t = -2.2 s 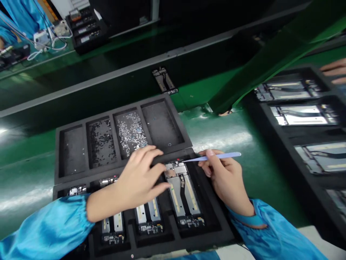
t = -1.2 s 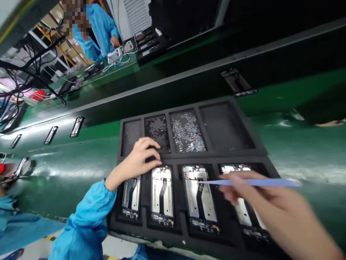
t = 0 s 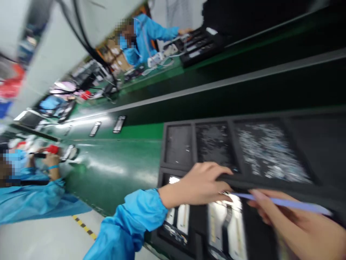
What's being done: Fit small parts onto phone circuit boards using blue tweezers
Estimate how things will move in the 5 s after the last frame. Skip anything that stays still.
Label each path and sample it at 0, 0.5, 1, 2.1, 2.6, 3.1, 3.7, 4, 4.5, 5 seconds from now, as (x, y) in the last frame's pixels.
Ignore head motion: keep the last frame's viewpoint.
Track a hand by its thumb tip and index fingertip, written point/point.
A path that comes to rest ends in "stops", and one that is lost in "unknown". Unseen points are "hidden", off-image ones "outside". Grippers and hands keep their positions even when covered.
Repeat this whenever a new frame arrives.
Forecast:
blue tweezers: (278, 202) (289, 198) (213, 187) (248, 169) (301, 171) (285, 185) outside outside (324, 197) outside
left hand: (230, 201)/(225, 190) (231, 192)/(225, 189) (172, 178)/(174, 178) (183, 178)/(178, 180) (183, 178)/(181, 178) (182, 175)/(183, 177) (183, 180)/(184, 178) stops
right hand: (249, 195)/(251, 203) (269, 185)/(260, 189) (200, 182)/(202, 189) (228, 163)/(227, 164) (278, 167)/(275, 162) (268, 176)/(263, 170) (322, 182)/(311, 177) (302, 188)/(304, 205) (288, 189)/(286, 196) (319, 168)/(313, 166)

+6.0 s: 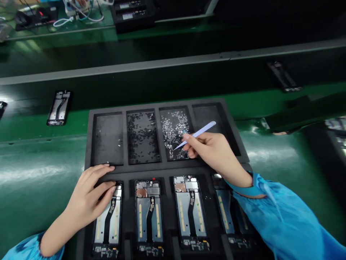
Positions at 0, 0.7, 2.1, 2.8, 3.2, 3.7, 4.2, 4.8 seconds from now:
blue tweezers: (195, 135) (194, 135) (265, 179) hidden hidden (293, 156) (297, 161) (253, 154)
open phone with circuit board and black flex cable: (59, 108) (59, 108) (59, 108) (59, 108) (84, 103) (96, 139) (172, 219) (173, 221)
left hand: (109, 185)/(115, 185) (109, 186)/(114, 186) (101, 184)/(110, 184) (84, 140)/(71, 130) (85, 101)/(74, 98) (116, 138)/(75, 98) (185, 217)/(161, 185) (181, 195)/(172, 185)
right hand: (181, 134)/(186, 150) (181, 134)/(184, 149) (245, 178)/(235, 180) unknown

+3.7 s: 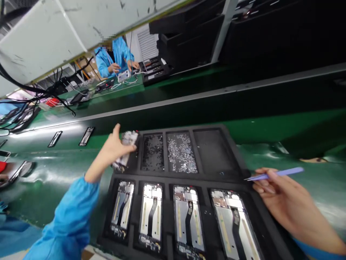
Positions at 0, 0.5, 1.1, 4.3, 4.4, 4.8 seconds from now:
blue tweezers: (274, 174) (270, 177) (218, 163) (196, 155) (197, 157) (198, 154)
open phone with circuit board and black flex cable: (125, 150) (175, 230) (173, 226) hidden (176, 215) (174, 211)
left hand: (135, 148)/(118, 126) (182, 222)/(161, 185) (177, 197)/(172, 189) unknown
right hand: (263, 171)/(256, 173) (256, 171)/(254, 176) (196, 159)/(197, 163) (187, 159)/(184, 161) (188, 161)/(185, 162) (188, 156)/(193, 164)

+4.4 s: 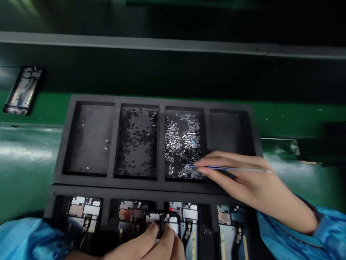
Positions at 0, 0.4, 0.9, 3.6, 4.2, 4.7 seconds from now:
blue tweezers: (228, 168) (226, 161) (225, 153) (208, 216) (181, 219) (221, 228)
open phone with circuit board and black flex cable: (163, 240) (163, 240) (162, 223) outside stops
left hand: (164, 252)/(176, 245) (165, 251)/(178, 241) (165, 217)/(160, 182) outside/(171, 246) outside/(171, 244) outside/(171, 244)
right hand: (202, 170)/(198, 172) (203, 161)/(208, 174) (204, 158)/(202, 160) (161, 232)/(168, 219) (148, 226)/(155, 222) (169, 212)/(172, 206)

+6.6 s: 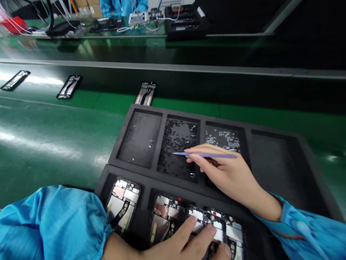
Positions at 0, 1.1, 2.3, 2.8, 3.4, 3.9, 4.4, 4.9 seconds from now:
blue tweezers: (204, 155) (247, 211) hidden hidden outside outside hidden outside
open phone with circuit board and black flex cable: hidden outside (186, 255) (221, 239) (301, 115) outside outside outside
open phone with circuit board and black flex cable: (145, 95) (145, 95) (145, 95) (145, 95) (145, 95) (222, 62) (204, 259) outside
right hand: (193, 153)/(188, 157) (232, 208)/(241, 232) unknown

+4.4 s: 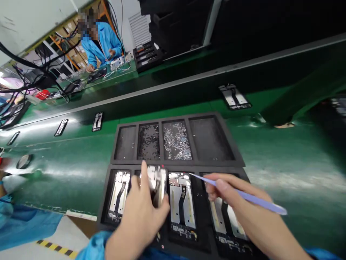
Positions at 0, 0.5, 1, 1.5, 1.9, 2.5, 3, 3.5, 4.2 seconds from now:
blue tweezers: (238, 193) (198, 192) (189, 184) (191, 180) (192, 137) (185, 154) (186, 158) (187, 161) (177, 158)
open phone with circuit board and black flex cable: (156, 189) (165, 214) (163, 211) (161, 207) (161, 201) (159, 190) (167, 204) (169, 209) (166, 210)
left hand: (159, 193)/(141, 161) (173, 209)/(156, 175) (167, 189)/(166, 179) (168, 182)/(164, 181) (165, 177)/(165, 180) (156, 175)/(162, 168) (164, 198)/(166, 198) (167, 209)/(162, 209) (170, 215)/(175, 203)
right hand: (212, 180)/(204, 181) (182, 183)/(179, 187) (176, 178)/(177, 187) (184, 173)/(181, 181) (181, 140)/(180, 143) (178, 155)/(170, 151) (181, 159)/(170, 153) (184, 161)/(171, 156) (158, 164)/(163, 167)

